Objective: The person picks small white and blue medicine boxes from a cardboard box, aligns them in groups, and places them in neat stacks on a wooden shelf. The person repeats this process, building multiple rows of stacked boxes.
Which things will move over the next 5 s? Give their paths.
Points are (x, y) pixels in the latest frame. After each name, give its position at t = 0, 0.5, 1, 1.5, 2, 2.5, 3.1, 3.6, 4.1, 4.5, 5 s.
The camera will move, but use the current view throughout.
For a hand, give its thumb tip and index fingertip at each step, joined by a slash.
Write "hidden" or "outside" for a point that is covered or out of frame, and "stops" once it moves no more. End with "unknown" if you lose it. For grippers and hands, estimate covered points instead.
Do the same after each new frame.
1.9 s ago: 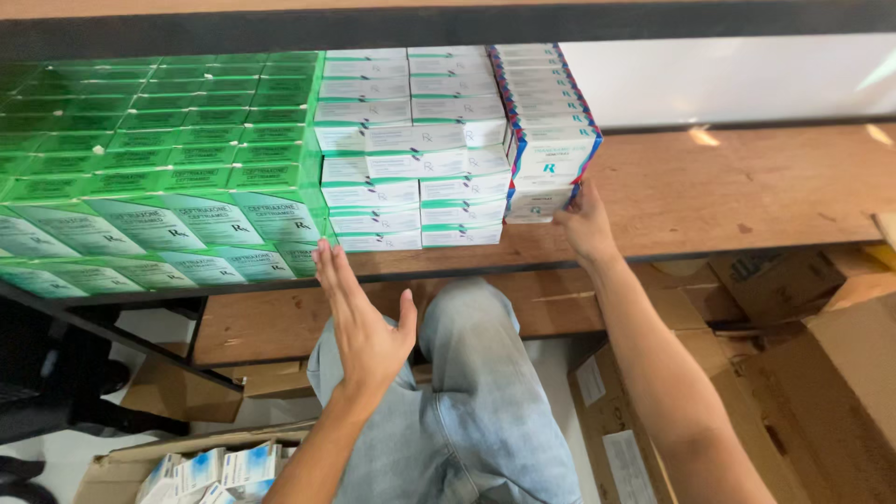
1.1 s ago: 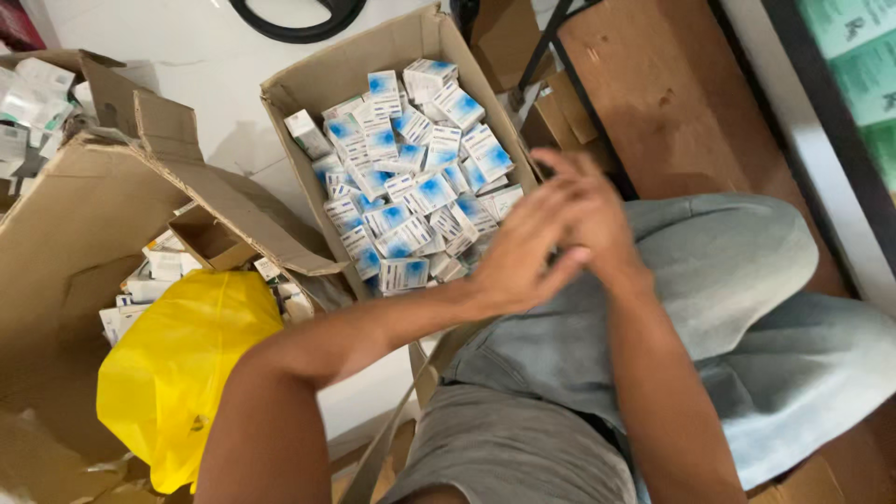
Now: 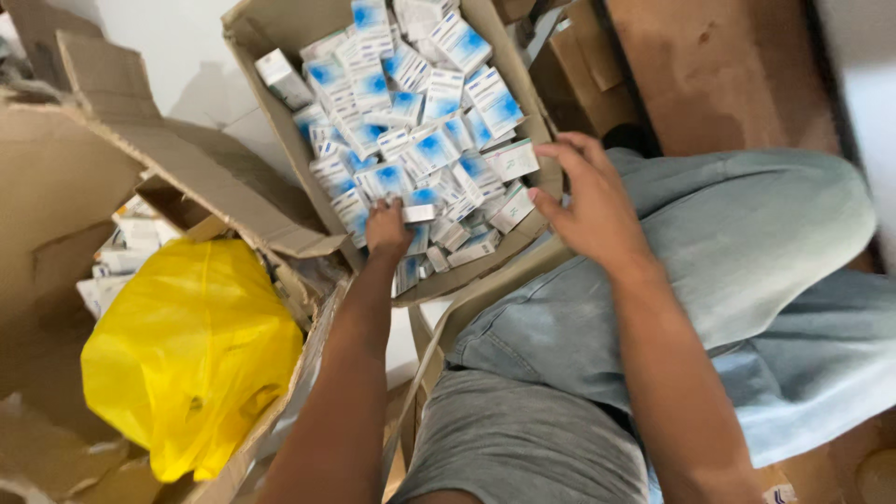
white and blue medicine box: (417, 209) (467, 195) (545, 190) (556, 199) (559, 228) (608, 229) outside outside outside outside outside
left hand: (410, 234)/(398, 207) (468, 207)/(462, 181) (516, 200)/(540, 161) (530, 210)/(553, 171) (533, 233)/(564, 202) (615, 275)/(616, 207) outside outside outside outside outside
right hand: (532, 198)/(539, 152) (567, 211)/(560, 163) (605, 220)/(597, 195) (617, 226)/(614, 213) (596, 257)/(585, 207) (636, 223)/(625, 195) outside outside outside outside outside

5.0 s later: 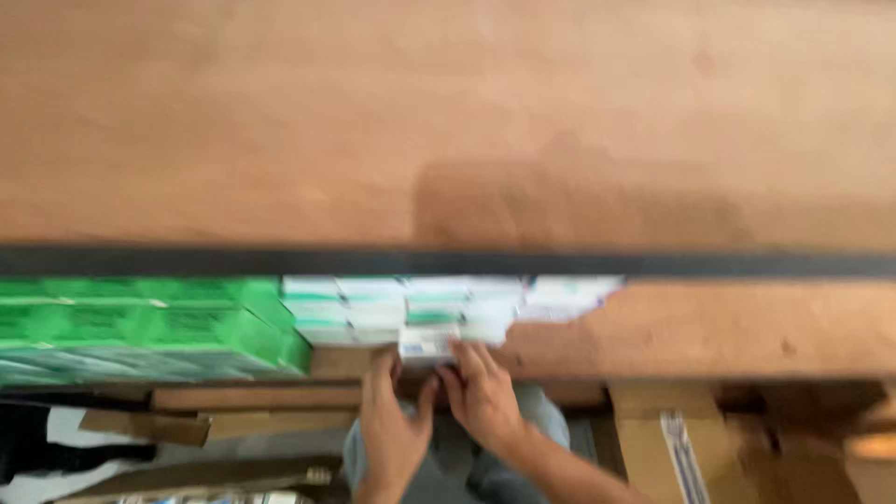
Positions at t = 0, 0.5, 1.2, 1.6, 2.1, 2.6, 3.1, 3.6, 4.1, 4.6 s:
white and blue medicine box: (427, 346) (465, 323) (471, 354) (442, 379) (471, 388) (515, 444) (671, 413) (684, 377) (680, 335) (682, 323)
left hand: (432, 364)/(398, 335) (459, 354)/(428, 330) (475, 371)/(441, 363) (455, 386)/(421, 377) (462, 398)/(434, 383) (497, 435)/(472, 442) (618, 412)/(591, 406) (607, 383)/(616, 349) (635, 372)/(629, 330) (639, 398)/(631, 358)
right hand: (440, 357)/(450, 324) (480, 345)/(490, 309) (504, 369)/(495, 337) (493, 395)/(467, 375) (510, 407)/(500, 372) (535, 447)/(550, 427) (661, 418)/(712, 367) (665, 388)/(656, 329) (661, 356)/(671, 314) (663, 339)/(690, 308)

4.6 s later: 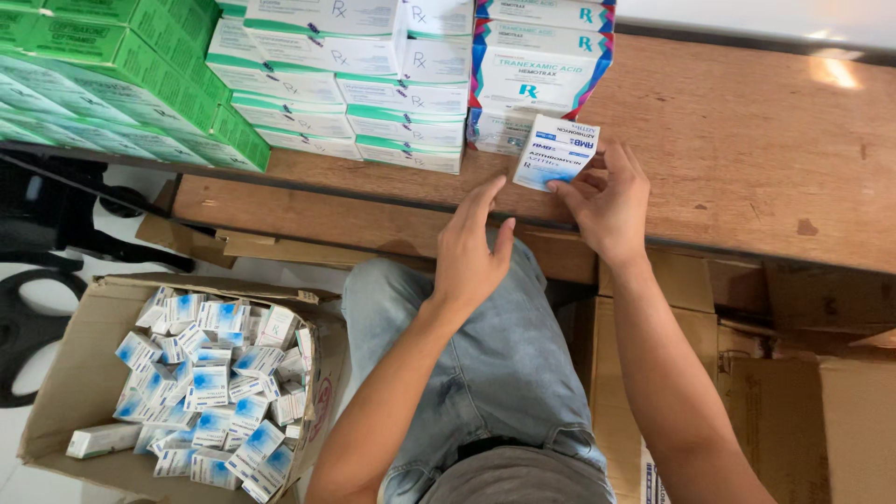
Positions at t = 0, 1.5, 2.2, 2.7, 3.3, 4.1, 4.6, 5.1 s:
white and blue medicine box: (556, 154) (562, 30) (568, 36) outside hidden hidden hidden hidden
open cardboard carton of medicine boxes: (193, 392) (193, 392) (193, 392) (193, 392) (193, 392) (188, 452) (208, 450) (227, 448)
left hand: (507, 223)/(498, 179) (490, 232)/(489, 225) (493, 233)/(492, 226) (509, 253)/(508, 245) (338, 419)/(312, 404) (362, 494)/(371, 495) (370, 495)/(379, 496) outside/(373, 498)
right hand: (553, 181)/(580, 150) (565, 30)/(581, 6) (556, 44)/(579, 32) (636, 76)/(668, 87) (331, 430)/(317, 408) (379, 435)/(363, 428) (386, 434)/(377, 426) (386, 438)/(381, 424)

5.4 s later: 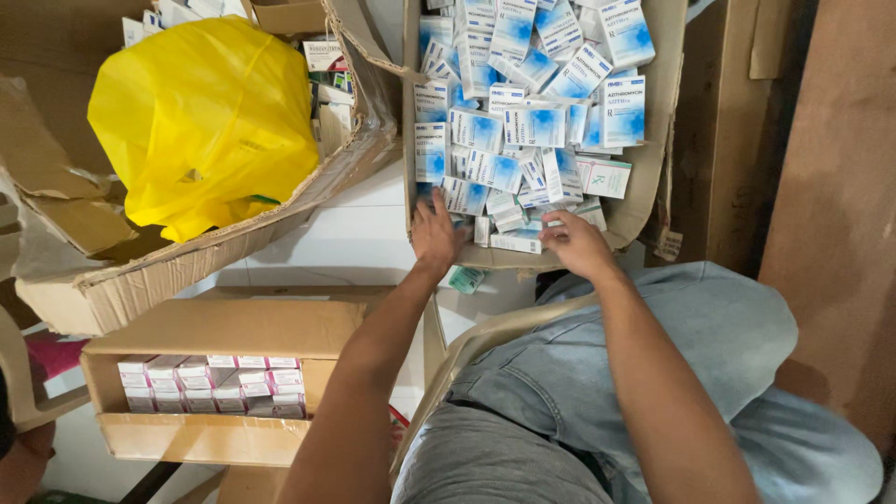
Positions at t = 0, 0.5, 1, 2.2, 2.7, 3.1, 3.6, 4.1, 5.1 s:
bunch of white and blue medicine boxes: hidden hidden (518, 237) (586, 205) (571, 207) (666, 191) (705, 221) (704, 230) (675, 268)
left hand: (464, 229)/(435, 182) (468, 210)/(447, 196) (501, 220)/(488, 200) (435, 169)/(440, 166) (540, 218)/(533, 192) (558, 153)/(560, 134) (533, 138)/(559, 104) (582, 132)/(522, 91) (629, 306)/(611, 238)
right hand: (546, 238)/(546, 220) (548, 239)/(550, 221) (545, 225)/(547, 199) (600, 197)/(592, 193) (606, 193)/(574, 186) (717, 204)/(676, 165) (758, 241)/(722, 194) (760, 252)/(714, 201) (748, 310)/(703, 249)

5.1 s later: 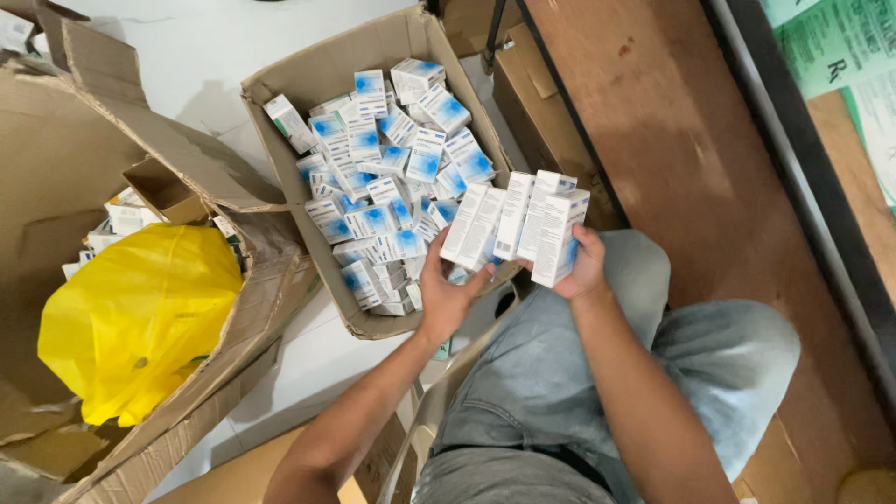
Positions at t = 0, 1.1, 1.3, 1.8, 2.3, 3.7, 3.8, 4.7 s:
bunch of white and blue medicine boxes: (515, 227) (526, 258) (527, 277) (555, 327) (638, 401) (736, 348) (729, 347) (672, 323)
left hand: (493, 268)/(456, 227) (516, 306)/(461, 274) (517, 326)/(459, 288) (549, 427)/(505, 330) (603, 483)/(526, 359) (688, 389)/(599, 312) (681, 390)/(599, 315) (650, 393)/(572, 311)
right hand: (581, 231)/(538, 207) (593, 260)/(542, 233) (590, 274)/(540, 245) (639, 313)/(563, 272) (780, 448)/(646, 334) outside/(782, 303) (894, 426)/(765, 293) (790, 349)/(706, 293)

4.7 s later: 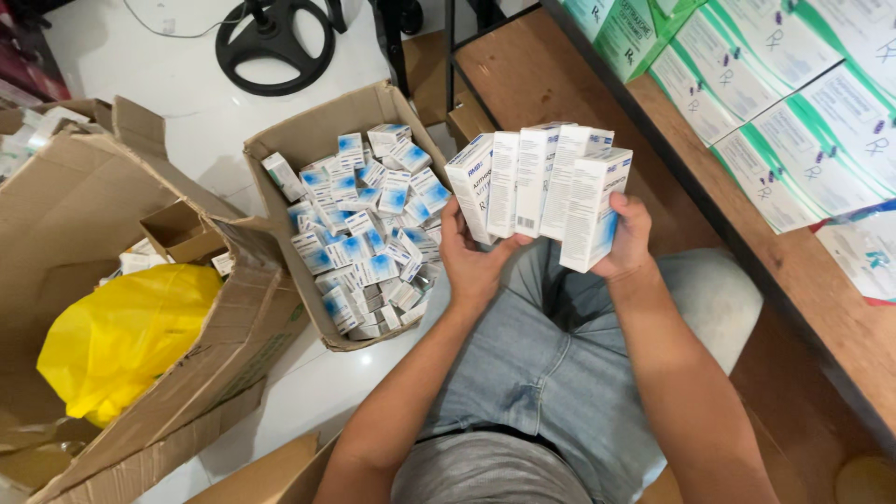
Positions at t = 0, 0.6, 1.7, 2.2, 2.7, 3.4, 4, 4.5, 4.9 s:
left hand: (527, 236)/(470, 189) (501, 222)/(467, 189) (512, 223)/(471, 184) (516, 223)/(471, 185) (530, 239)/(467, 181) (537, 243)/(477, 191) stops
right hand: (620, 195)/(567, 176) (609, 200)/(562, 184) (603, 197)/(559, 187) (610, 189)/(559, 180) (617, 178)/(562, 168) (631, 173)/(559, 160) (618, 176)/(558, 165) (612, 173)/(548, 169) (612, 174)/(550, 169)

